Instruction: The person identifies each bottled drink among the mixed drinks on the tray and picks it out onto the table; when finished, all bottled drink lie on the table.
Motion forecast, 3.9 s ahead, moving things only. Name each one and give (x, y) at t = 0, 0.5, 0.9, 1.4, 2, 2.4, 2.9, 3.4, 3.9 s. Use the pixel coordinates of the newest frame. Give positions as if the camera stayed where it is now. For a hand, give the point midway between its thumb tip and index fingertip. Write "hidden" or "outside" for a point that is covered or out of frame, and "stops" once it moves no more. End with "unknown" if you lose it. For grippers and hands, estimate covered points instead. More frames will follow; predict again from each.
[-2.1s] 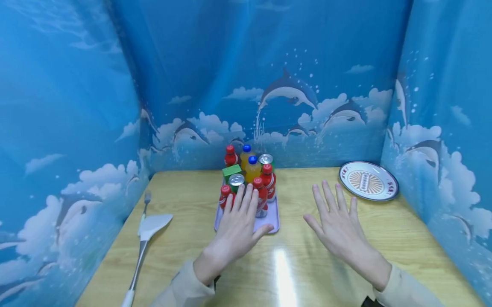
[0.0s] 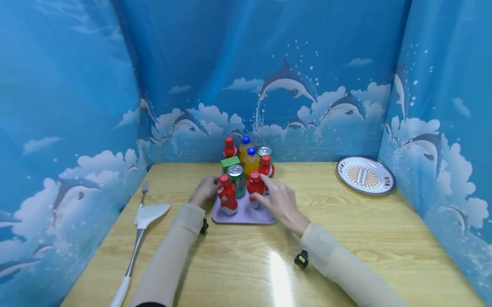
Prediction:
red drink bottle: (256, 189) (256, 190) (262, 187) (274, 180) (291, 167) (292, 160) (292, 156) stops
right hand: (255, 185) (255, 186) (261, 185) (274, 176) (292, 158) (293, 151) (293, 147) stops

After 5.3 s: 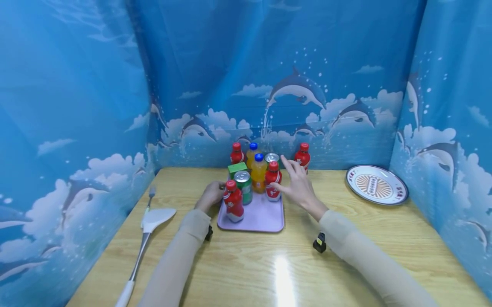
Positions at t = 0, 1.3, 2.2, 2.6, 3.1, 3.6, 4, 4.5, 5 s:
red drink bottle: (273, 181) (274, 181) (282, 171) (291, 165) (307, 160) (322, 156) (326, 153) (324, 155) (320, 159)
right hand: (275, 169) (272, 174) (284, 161) (294, 153) (311, 148) (326, 144) (329, 143) (326, 145) (322, 149)

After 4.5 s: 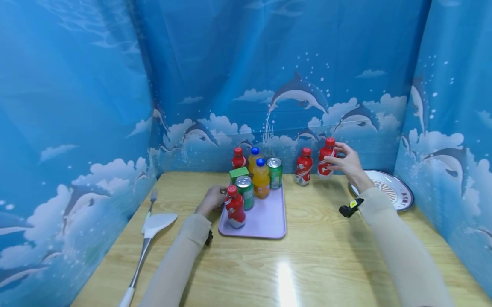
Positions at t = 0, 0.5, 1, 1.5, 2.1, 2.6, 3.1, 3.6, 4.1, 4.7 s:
orange soda bottle with blue cap: (261, 178) (261, 178) (261, 178) (261, 178) (261, 178) (261, 178) (261, 178) (262, 178) (263, 172) (264, 168)
right hand: (329, 149) (325, 154) (328, 155) (317, 144) (273, 158) (263, 166) (261, 171) (261, 170) (262, 164) (263, 159)

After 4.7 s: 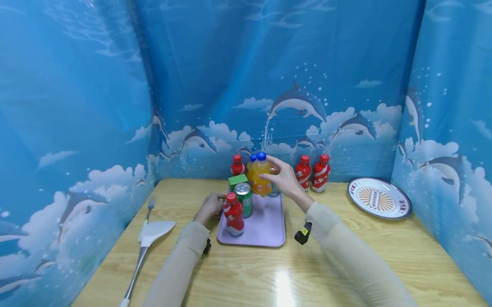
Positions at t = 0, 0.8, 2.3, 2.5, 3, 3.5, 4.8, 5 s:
orange soda bottle with blue cap: (263, 175) (268, 174) (285, 175) (294, 175) (316, 179) (333, 182) (340, 177) (340, 176)
right hand: (262, 165) (266, 162) (287, 163) (295, 164) (318, 166) (333, 171) (342, 166) (343, 165)

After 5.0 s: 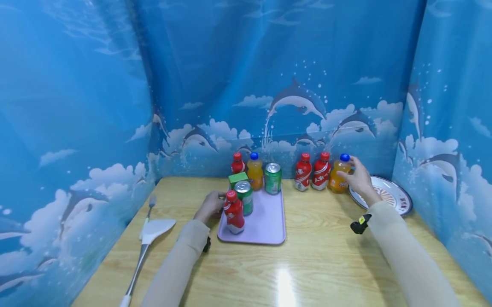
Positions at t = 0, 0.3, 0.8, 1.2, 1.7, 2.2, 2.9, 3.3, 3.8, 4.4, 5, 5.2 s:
red drink bottle: (234, 212) (234, 212) (234, 212) (234, 212) (234, 212) (233, 212) (232, 214) (233, 207) (238, 199) (241, 195) (244, 197) (245, 198)
right hand: (343, 163) (346, 157) (305, 160) (265, 181) (239, 202) (231, 205) (229, 211) (230, 204) (234, 193) (237, 187) (243, 189) (246, 189)

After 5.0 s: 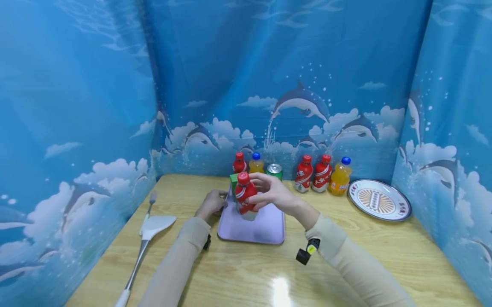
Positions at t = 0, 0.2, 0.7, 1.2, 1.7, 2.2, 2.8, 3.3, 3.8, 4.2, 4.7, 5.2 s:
red drink bottle: (247, 196) (248, 197) (263, 191) (288, 180) (295, 180) (299, 183) (298, 185) (295, 182) stops
right hand: (245, 188) (249, 189) (265, 181) (292, 170) (298, 171) (300, 176) (299, 178) (302, 170) (280, 161) (267, 158) (259, 162) (256, 162)

